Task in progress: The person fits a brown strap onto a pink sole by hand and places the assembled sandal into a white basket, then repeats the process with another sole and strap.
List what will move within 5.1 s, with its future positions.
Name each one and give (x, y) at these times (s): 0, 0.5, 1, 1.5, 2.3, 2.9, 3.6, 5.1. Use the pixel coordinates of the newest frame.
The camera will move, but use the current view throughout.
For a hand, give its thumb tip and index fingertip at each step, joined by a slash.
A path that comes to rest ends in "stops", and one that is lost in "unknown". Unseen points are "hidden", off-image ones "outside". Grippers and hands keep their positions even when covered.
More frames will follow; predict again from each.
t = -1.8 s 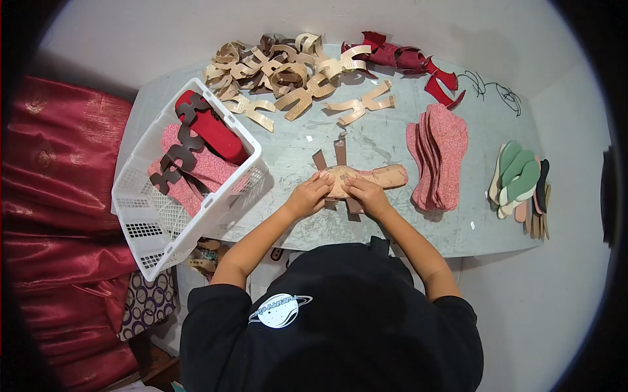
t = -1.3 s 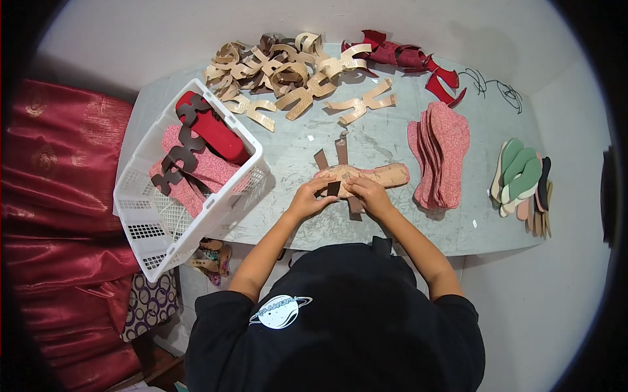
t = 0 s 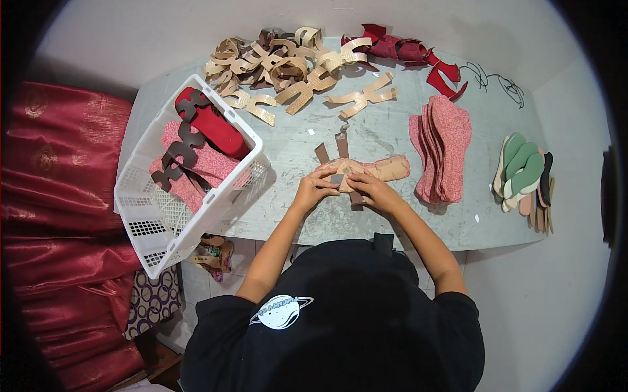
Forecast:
left hand: (337, 195)/(338, 183) (336, 195)/(337, 185) (335, 195)/(337, 186) (336, 192)/(337, 185) (338, 191)/(338, 172) (335, 193)/(335, 179) (333, 186)/(332, 177) (332, 171)/(331, 166)
right hand: (362, 199)/(349, 182) (363, 224)/(350, 181) (356, 203)/(349, 182) (355, 203)/(349, 179) (353, 203)/(336, 186) stops

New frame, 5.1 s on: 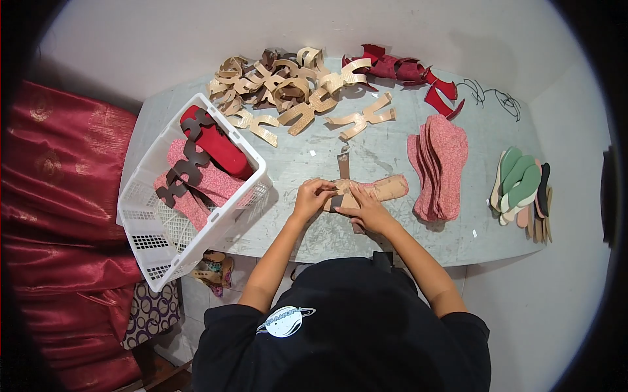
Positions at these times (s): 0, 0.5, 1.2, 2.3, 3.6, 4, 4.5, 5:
left hand: (333, 192)/(332, 187) (330, 197)/(332, 191) (331, 207)/(336, 194) (334, 214)/(334, 201) stops
right hand: (352, 225)/(337, 210) (352, 224)/(337, 210) (352, 224)/(337, 210) (360, 192)/(356, 179) (342, 195)/(343, 192) (343, 200)/(342, 194) (342, 204)/(339, 194) (343, 209)/(339, 195)

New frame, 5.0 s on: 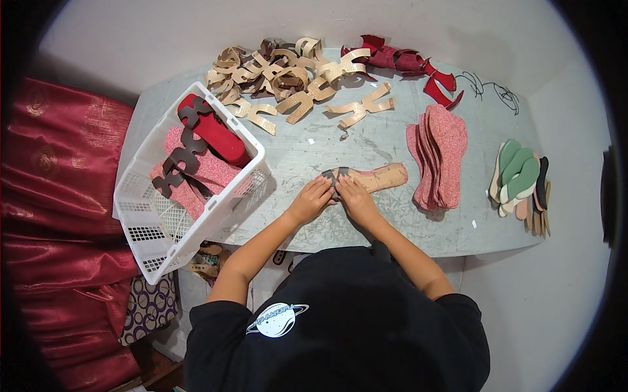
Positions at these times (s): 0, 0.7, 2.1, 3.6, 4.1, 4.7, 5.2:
right hand: (343, 198)/(338, 184) (341, 203)/(338, 185) (365, 217)/(355, 209) (349, 191)/(345, 185) (345, 185)/(347, 172) (344, 185)/(353, 160) (344, 184)/(354, 159)

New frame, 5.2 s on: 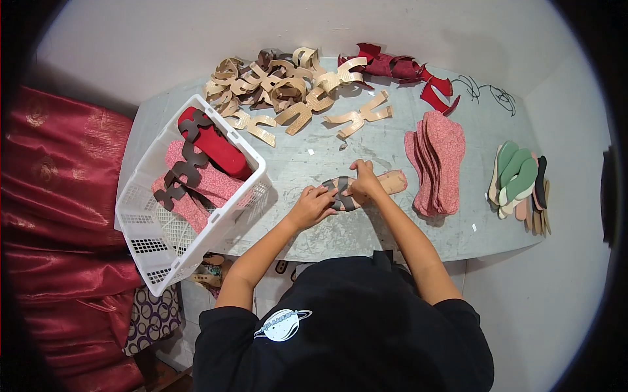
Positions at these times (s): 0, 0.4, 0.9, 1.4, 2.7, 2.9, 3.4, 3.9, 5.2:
pink sole with tan underside: (364, 188) (363, 188) (364, 188) (364, 189) (360, 180) (362, 182) (363, 199) (358, 209) (247, 204)
brown strap: (341, 193) (341, 192) (339, 187) (340, 186) (342, 183) (346, 187) (348, 211) (350, 223) (242, 185)
left hand: (334, 214)/(336, 197) (334, 213)/(340, 196) (336, 212)/(339, 195) (334, 211)/(340, 193) (331, 199)/(334, 178) (330, 205)/(340, 188) (339, 222)/(341, 207) (337, 242)/(345, 230) (240, 196)/(221, 176)
right hand: (344, 194)/(353, 168) (345, 198)/(355, 175) (347, 214)/(344, 198) (348, 213)/(344, 198) (351, 190)/(350, 185) (356, 192)/(357, 189) (361, 211)/(364, 210) (358, 225)/(362, 222) (248, 191)/(247, 177)

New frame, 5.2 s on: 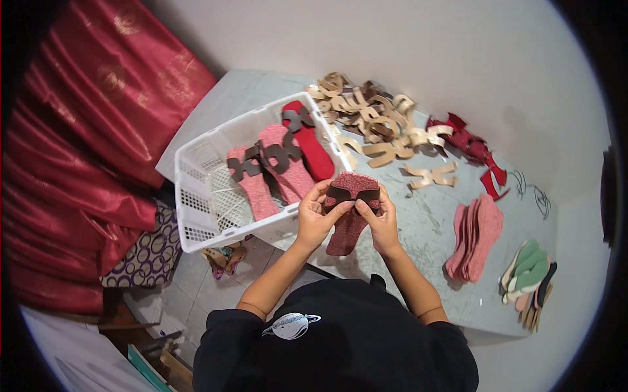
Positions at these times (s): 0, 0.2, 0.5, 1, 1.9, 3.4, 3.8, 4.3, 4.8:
pink sole with tan underside: (349, 212) (317, 197) (275, 176) (241, 170) (256, 183) stops
brown strap: (352, 195) (315, 176) (270, 155) (231, 147) (251, 163) stops
left hand: (348, 203)/(337, 180) (309, 186)/(293, 162) (261, 159)/(248, 142) (224, 147)/(216, 142) (245, 165)/(234, 162) (243, 166)/(233, 164) (247, 165)/(235, 163) (247, 167)/(231, 161) (233, 166)/(222, 161)
right hand: (357, 203)/(357, 191) (318, 181)/(318, 171) (273, 159)/(275, 153) (256, 154)/(258, 144) (256, 210)/(255, 199) (276, 177)/(255, 157) (278, 174)/(251, 154) (273, 176)/(249, 153) (264, 176)/(246, 152)

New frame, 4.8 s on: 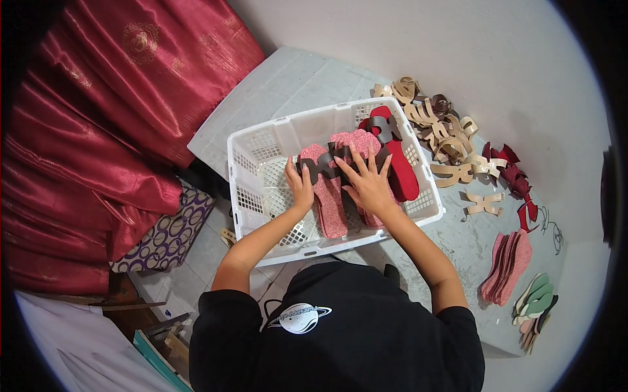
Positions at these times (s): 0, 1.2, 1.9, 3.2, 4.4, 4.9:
pink speckled sole: (516, 267) (516, 267) (516, 267) (504, 268) (476, 204) (458, 209)
left hand: (305, 167)/(288, 157) (488, 204)/(493, 180) (510, 276)/(520, 259) (511, 259)/(507, 264) (481, 218)/(481, 205) (418, 146)/(417, 138)
right hand: (349, 188)/(337, 160) (494, 210)/(515, 203) (498, 294)/(511, 298) (487, 295)/(505, 299) (487, 222)/(484, 217) (471, 220)/(469, 217)

